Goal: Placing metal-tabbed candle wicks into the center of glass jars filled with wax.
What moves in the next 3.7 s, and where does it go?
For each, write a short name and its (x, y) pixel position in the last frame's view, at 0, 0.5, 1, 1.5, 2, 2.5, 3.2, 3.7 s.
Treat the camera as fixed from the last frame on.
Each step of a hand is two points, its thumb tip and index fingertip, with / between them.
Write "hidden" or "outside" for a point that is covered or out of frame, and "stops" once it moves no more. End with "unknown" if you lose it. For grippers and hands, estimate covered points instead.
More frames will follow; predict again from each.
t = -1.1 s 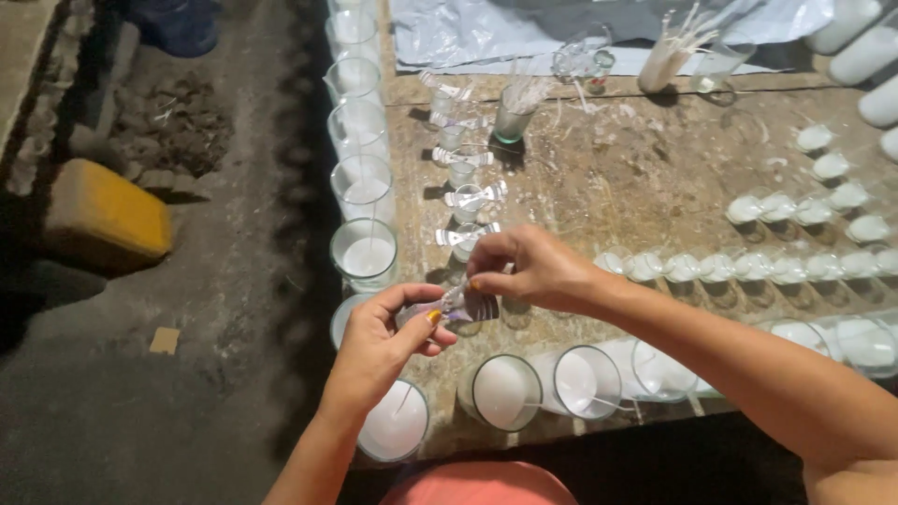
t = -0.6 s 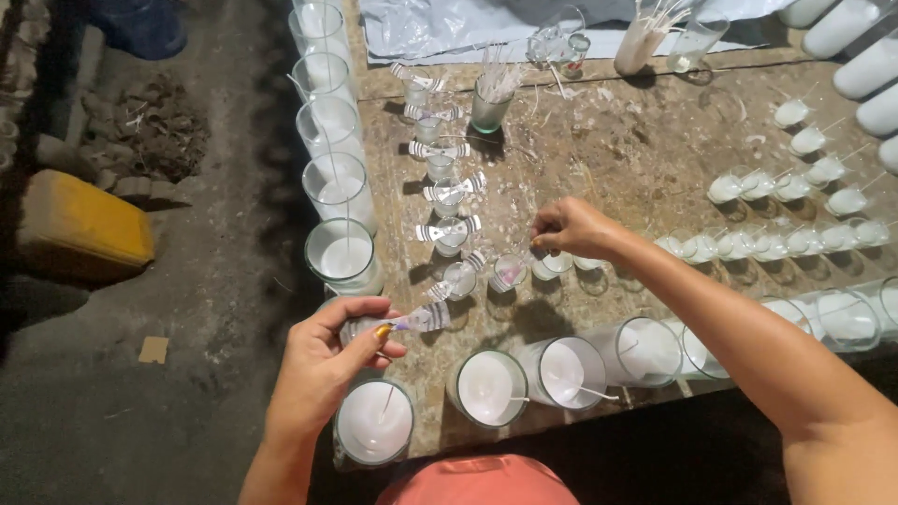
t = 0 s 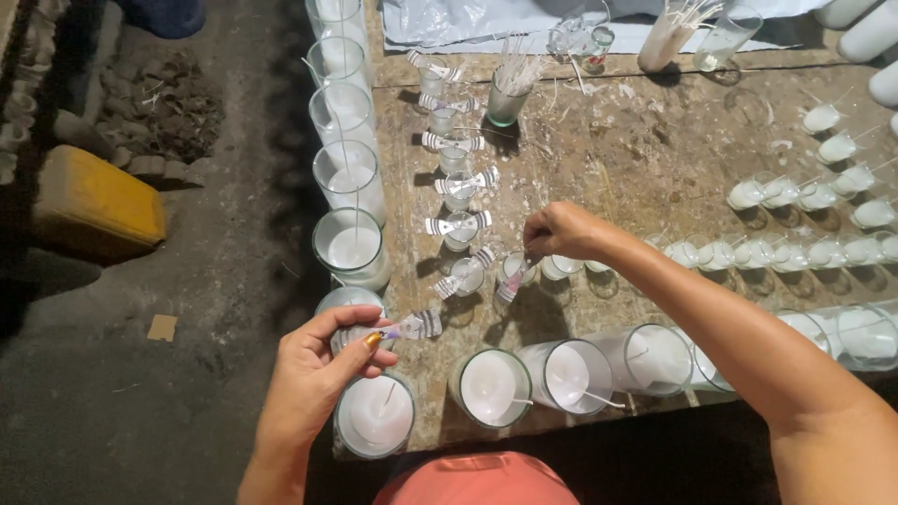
bow-tie shaped metal wick holder: (389, 332) (438, 316) (585, 249) (575, 253) (576, 248) (574, 246) (561, 262) hidden
left hand: (376, 338)/(381, 315) (419, 318)/(433, 297) (419, 333)/(431, 292) (353, 365)/(360, 332) (353, 375)/(359, 343) (351, 389)/(357, 356) (264, 421)/(274, 386) outside/(20, 400)
right hand: (533, 249)/(531, 253) (501, 237)/(495, 240) (605, 230)/(588, 227) (590, 228)/(580, 234) (590, 225)/(578, 228) (584, 228)/(572, 230) (558, 194)/(552, 174) outside/(54, 490)

